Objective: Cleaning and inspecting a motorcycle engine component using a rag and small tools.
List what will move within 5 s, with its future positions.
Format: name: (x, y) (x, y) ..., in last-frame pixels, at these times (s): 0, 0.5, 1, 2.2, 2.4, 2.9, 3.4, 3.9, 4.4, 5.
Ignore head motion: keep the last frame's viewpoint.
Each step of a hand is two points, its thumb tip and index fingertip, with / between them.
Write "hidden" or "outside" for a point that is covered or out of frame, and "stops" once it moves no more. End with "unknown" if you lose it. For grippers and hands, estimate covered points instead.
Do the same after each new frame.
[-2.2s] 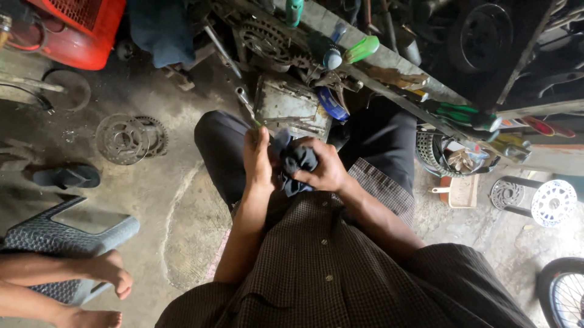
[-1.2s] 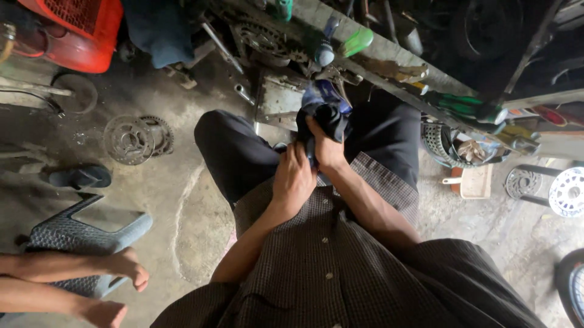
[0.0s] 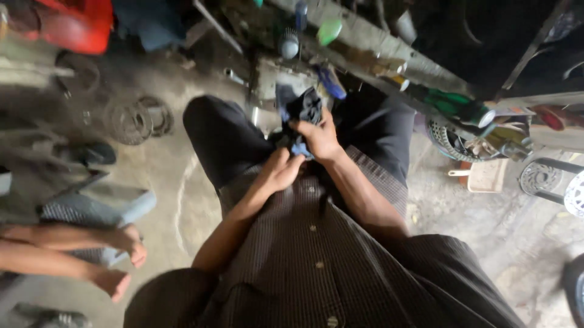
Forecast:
dark blue and black rag: (300, 117) (323, 121) (322, 133) (301, 126) (300, 123) (303, 122) (292, 121) (281, 142) (304, 123) (304, 127)
green-handled pliers: hidden (313, 180) (317, 175) (287, 157) (284, 157) (284, 158) (284, 161) (279, 158) (274, 156) (289, 174)
left hand: (304, 159)/(299, 164) (317, 167)/(323, 175) (313, 172)/(320, 176) (292, 154)/(293, 146) (290, 152)/(290, 149) (287, 155)/(282, 152) (292, 163)/(290, 163) (286, 157)/(285, 161) (286, 156)/(282, 158) (291, 177)/(284, 179)
right hand: (295, 126)/(299, 118) (315, 124)/(320, 118) (335, 129)/(308, 121) (299, 125)/(296, 118) (293, 123)/(296, 119) (298, 123)/(300, 117) (307, 124)/(304, 113) (280, 134)/(278, 118) (312, 113)/(305, 110) (308, 119)/(303, 114)

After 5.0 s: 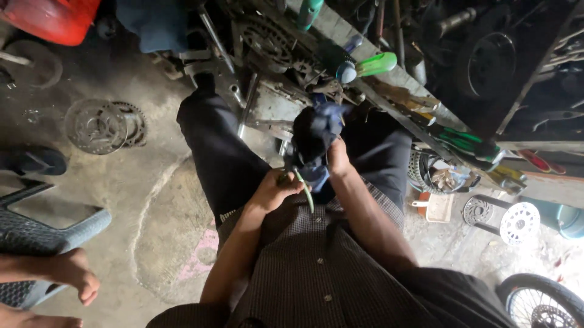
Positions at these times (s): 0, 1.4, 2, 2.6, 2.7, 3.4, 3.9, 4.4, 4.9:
dark blue and black rag: (315, 137) (327, 134) (312, 129) (322, 130) (319, 128) (320, 126) (315, 120) (311, 128) (310, 131)
green-handled pliers: (299, 182) (299, 164) (302, 169) (303, 158) (303, 159) (296, 151) (295, 158) (293, 158) (300, 170)
left hand: (301, 185)/(293, 187) (313, 175)/(287, 164) (306, 177)/(292, 154) (310, 178)/(294, 151) (310, 177)/(294, 152) (309, 173)/(290, 149) (307, 173)/(291, 149) (310, 171)/(291, 150) (305, 185)/(305, 174)
right hand: (321, 129)/(314, 124) (340, 129)/(327, 121) (314, 121)/(320, 114) (338, 122)/(321, 121) (335, 124)/(320, 123) (330, 121)/(316, 122) (315, 129)/(318, 120) (310, 136)/(310, 126) (314, 136)/(307, 133)

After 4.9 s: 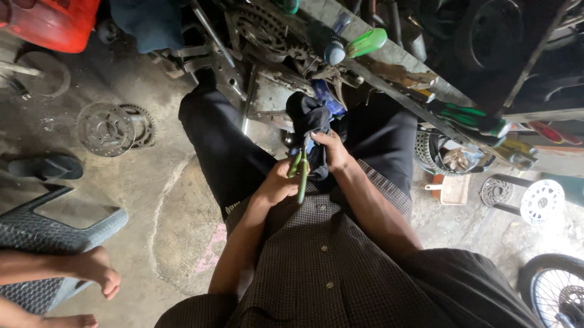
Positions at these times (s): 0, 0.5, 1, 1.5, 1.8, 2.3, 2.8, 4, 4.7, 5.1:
dark blue and black rag: (309, 126) (309, 124) (321, 121) (325, 122) (329, 116) (290, 134) (279, 129) (304, 150) (295, 147) (287, 140)
green-handled pliers: (300, 166) (289, 150) (295, 148) (289, 154) (263, 135) (266, 135) (257, 141) (273, 149) (268, 144) (262, 147)
left hand: (306, 181)/(306, 170) (280, 162)/(306, 166) (280, 156)/(293, 157) (280, 153)/(286, 155) (252, 145)/(260, 148) (260, 143)/(265, 146) (250, 138)/(252, 148) (264, 144)/(270, 153) (260, 142)/(265, 151) (251, 143)/(257, 149)
right hand: (314, 130)/(307, 128) (316, 127)/(302, 133) (318, 123)/(309, 126) (322, 126)/(324, 114) (320, 134)/(321, 121) (287, 145)/(284, 109) (292, 136)/(291, 110) (317, 115)/(282, 136) (285, 139)/(283, 128) (276, 151)/(281, 122)

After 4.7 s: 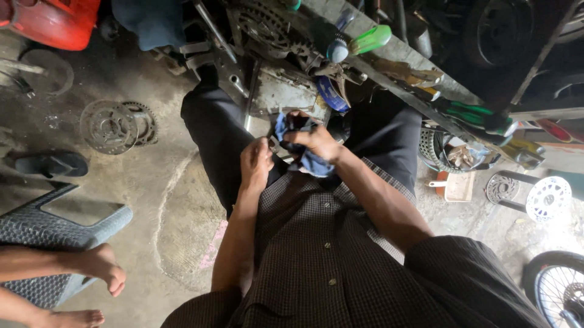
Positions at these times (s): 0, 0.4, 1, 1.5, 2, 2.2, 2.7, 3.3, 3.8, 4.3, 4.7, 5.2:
dark blue and black rag: (299, 146) (291, 138) (296, 123) (304, 155) (290, 120) (290, 122) (284, 129) (289, 135) (289, 143) (286, 145) (300, 114) (303, 121)
green-handled pliers: (273, 142) (266, 145) (261, 131) (258, 121) (257, 132) (269, 120) (267, 124) (257, 120) (239, 109) (237, 121) (242, 128) (278, 145)
left hand: (265, 141)/(269, 149) (255, 141)/(261, 147) (255, 135)/(261, 144) (247, 137)/(255, 142) (257, 136)/(264, 143) (266, 137)/(273, 145) (270, 139)/(275, 143) (256, 141)/(265, 142) (229, 125)/(240, 133) (255, 127)/(257, 126) (256, 128)/(254, 132) (283, 144)/(278, 147)
right hand: (289, 138)/(288, 126) (280, 150)/(285, 120) (291, 130)/(300, 105) (307, 146)/(297, 146) (292, 136)/(301, 95) (283, 144)/(287, 93) (277, 147)/(281, 103) (284, 153)/(284, 113) (285, 153)/(274, 122) (283, 160)/(277, 131) (294, 127)/(296, 98) (293, 134)/(296, 101)

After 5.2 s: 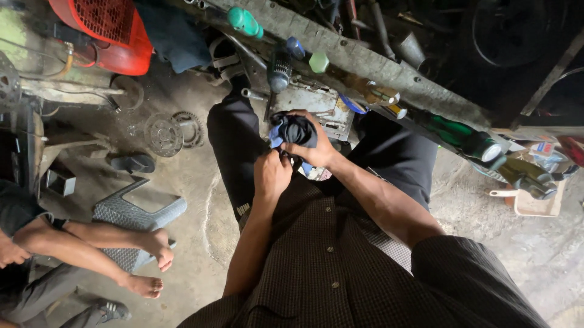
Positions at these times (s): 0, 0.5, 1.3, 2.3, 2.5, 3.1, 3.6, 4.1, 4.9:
dark blue and black rag: (294, 135) (304, 124) (289, 128) (306, 124) (292, 124) (293, 136) (325, 122) (323, 118) (327, 117)
green-handled pliers: (281, 155) (262, 131) (258, 140) (286, 152) (269, 148) (261, 127) (295, 112) (294, 117) hidden
left hand: (285, 154)/(281, 157) (274, 145)/(269, 139) (277, 147)/(271, 140) (278, 158)/(287, 167) (262, 157)/(272, 166) (269, 137)/(264, 138) (315, 172)/(312, 163) (338, 179)/(337, 177) (333, 190)/(328, 183)
right hand: (283, 148)/(288, 116) (315, 105)/(302, 106) (294, 112)/(287, 113) (316, 91)/(292, 103) (301, 105)/(289, 104) (295, 126)/(287, 136) (332, 92)/(323, 94) (318, 91)/(311, 102) (323, 105)/(314, 110)

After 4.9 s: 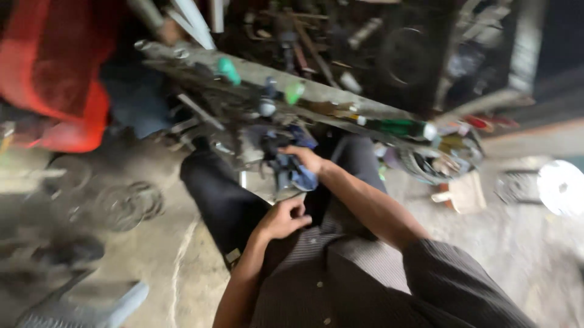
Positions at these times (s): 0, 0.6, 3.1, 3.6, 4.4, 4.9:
dark blue and black rag: (287, 159) (296, 165) (279, 172) (281, 169) (281, 167) (286, 167)
left hand: (305, 221)/(299, 215) (270, 168)/(265, 166) (381, 237)/(376, 228) (250, 184)/(238, 177) (207, 226)/(171, 188) (215, 194)/(191, 181)
right hand: (282, 150)/(274, 155) (290, 137)/(276, 146) (273, 159)/(266, 161) (275, 156)/(271, 160) (278, 154)/(274, 161) (282, 152)/(275, 159)

